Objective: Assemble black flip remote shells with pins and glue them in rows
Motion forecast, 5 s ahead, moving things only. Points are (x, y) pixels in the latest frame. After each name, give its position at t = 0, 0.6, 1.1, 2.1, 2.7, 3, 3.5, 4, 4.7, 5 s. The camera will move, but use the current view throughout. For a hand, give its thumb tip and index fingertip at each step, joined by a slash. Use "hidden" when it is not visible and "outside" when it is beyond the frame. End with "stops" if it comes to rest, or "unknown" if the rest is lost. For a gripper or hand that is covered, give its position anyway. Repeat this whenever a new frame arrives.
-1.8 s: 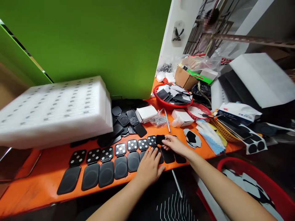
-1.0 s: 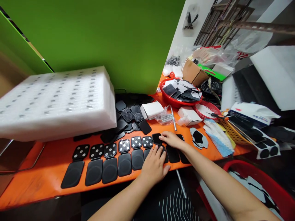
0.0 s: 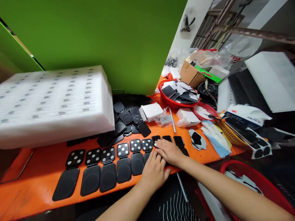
black square cover plate: hidden hidden (196, 137) (154, 143) (146, 145) stops
left hand: (171, 170)/(166, 154) (170, 170)/(167, 156) (156, 172)/(157, 163) (156, 172)/(154, 158) stops
right hand: (157, 146)/(154, 144) (184, 138)/(181, 135) (195, 137)/(195, 134) (156, 144)/(160, 148) (148, 143)/(153, 147) (148, 144)/(154, 147) (149, 142)/(154, 146) (148, 143)/(154, 147) (147, 143)/(152, 147) (146, 143)/(150, 144)

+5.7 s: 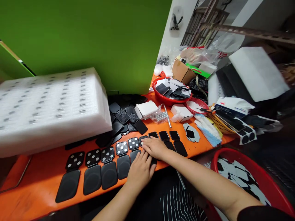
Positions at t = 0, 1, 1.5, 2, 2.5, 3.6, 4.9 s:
black square cover plate: (190, 133) (143, 144) (133, 144) stops
left hand: (154, 165)/(154, 154) (141, 164)/(142, 156) (141, 164)/(142, 156) (140, 163)/(142, 156) (140, 164)/(142, 155) (141, 165)/(143, 156) (127, 167)/(130, 161)
right hand: (144, 147)/(141, 145) (146, 143)/(149, 146) (135, 143)/(140, 144) (134, 142)/(139, 145) (133, 141)/(138, 143) (187, 138)/(186, 134) (122, 148)/(127, 150)

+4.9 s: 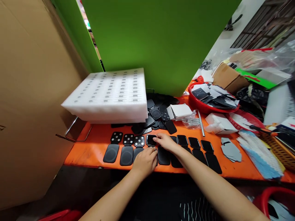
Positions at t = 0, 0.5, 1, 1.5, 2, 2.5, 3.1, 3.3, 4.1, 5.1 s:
left hand: (156, 156)/(158, 152) (155, 156)/(158, 152) (155, 156)/(158, 152) (155, 156)/(157, 154) (155, 156)/(158, 150) (156, 154)/(155, 145) (156, 156)/(158, 152) (156, 156)/(158, 151) (146, 166)/(147, 156) (138, 157)/(141, 152)
right hand: (153, 138)/(156, 142) (152, 138)/(155, 142) (149, 138)/(155, 138) (151, 144)/(148, 144) (172, 140)/(167, 141) (170, 147)/(165, 146) (151, 145)/(147, 143) (156, 145)/(151, 143) (228, 150)/(229, 153) (140, 141)/(141, 143)

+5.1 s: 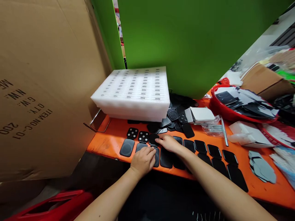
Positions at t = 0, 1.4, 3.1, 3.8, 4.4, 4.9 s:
black flip remote shell: (142, 142) (142, 142) (141, 147) (198, 183) (197, 184) (195, 178)
black square cover plate: hidden hidden hidden (199, 168) (196, 167) (207, 179)
left hand: (154, 156)/(157, 151) (154, 155)/(157, 151) (147, 149)/(141, 144) (206, 187)/(199, 170) (205, 186)/(198, 171) (203, 180)/(196, 167)
right hand: (156, 139)/(156, 143) (154, 139)/(159, 141) (287, 176)/(279, 177) (205, 167)/(207, 176) (201, 166)/(204, 175) (219, 181)/(216, 185)

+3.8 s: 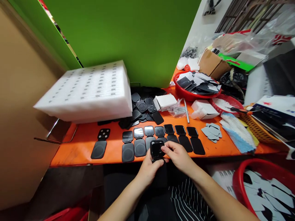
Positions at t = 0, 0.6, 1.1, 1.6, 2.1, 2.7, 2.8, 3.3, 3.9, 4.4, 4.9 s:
black flip remote shell: (159, 161) (159, 162) (158, 158) (160, 161) (159, 162) (160, 163) (160, 162) (160, 162) (163, 163) (168, 158) (164, 162)
black square cover plate: (158, 149) (157, 148) (164, 156) (220, 132) (218, 121) hidden hidden hidden hidden hidden hidden
black square cover plate: hidden hidden hidden hidden hidden hidden hidden hidden hidden (196, 136) (163, 151)
left hand: (163, 162)/(160, 150) (164, 162)/(161, 151) (162, 157)/(159, 148) (167, 158)/(162, 153) (167, 159)/(161, 154) (167, 160)/(162, 155) (166, 159)/(161, 155) (166, 160)/(161, 155) (170, 161)/(165, 155) (175, 159)/(171, 151) (171, 162)/(165, 150)
right hand: (161, 146)/(165, 153) (160, 146)/(165, 153) (171, 154)/(171, 157) (222, 132)/(225, 136) (221, 122)/(220, 124) (213, 121)/(215, 118) (212, 122)/(215, 120) (223, 111)/(220, 110) (210, 130)/(213, 131) (199, 136)/(202, 141) (168, 149)/(171, 156)

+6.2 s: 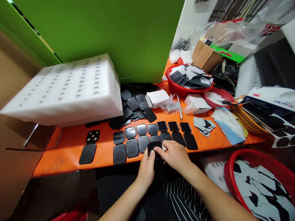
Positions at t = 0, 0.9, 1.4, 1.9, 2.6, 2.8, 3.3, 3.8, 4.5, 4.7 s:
black flip remote shell: (156, 161) (159, 164) (157, 165) (115, 154) (103, 156) stops
black flip remote shell: (90, 147) (90, 147) (90, 147) (90, 147) (89, 151) (74, 154) (150, 157) (148, 159) stops
black square cover plate: (154, 148) (157, 151) (156, 152) (112, 143) (104, 143) stops
black square cover plate: hidden hidden hidden (205, 118) (164, 133) (162, 133) (149, 142) (148, 144) stops
left hand: (154, 150)/(157, 146) (159, 151)/(158, 148) (160, 154)/(155, 148) (116, 144)/(108, 136) (96, 144)/(89, 144) (85, 143)/(83, 142) (154, 155)/(150, 141) (153, 158)/(151, 143) (149, 149)/(150, 142) (147, 146)/(148, 142)
right hand: (156, 148)/(165, 153) (161, 145)/(160, 154) (197, 123)/(197, 121) (209, 117)/(207, 118) (167, 133)/(168, 136) (165, 133)/(167, 138) (154, 141)/(155, 146) (152, 143)/(156, 150) (149, 145)/(156, 150) (148, 144)/(159, 150)

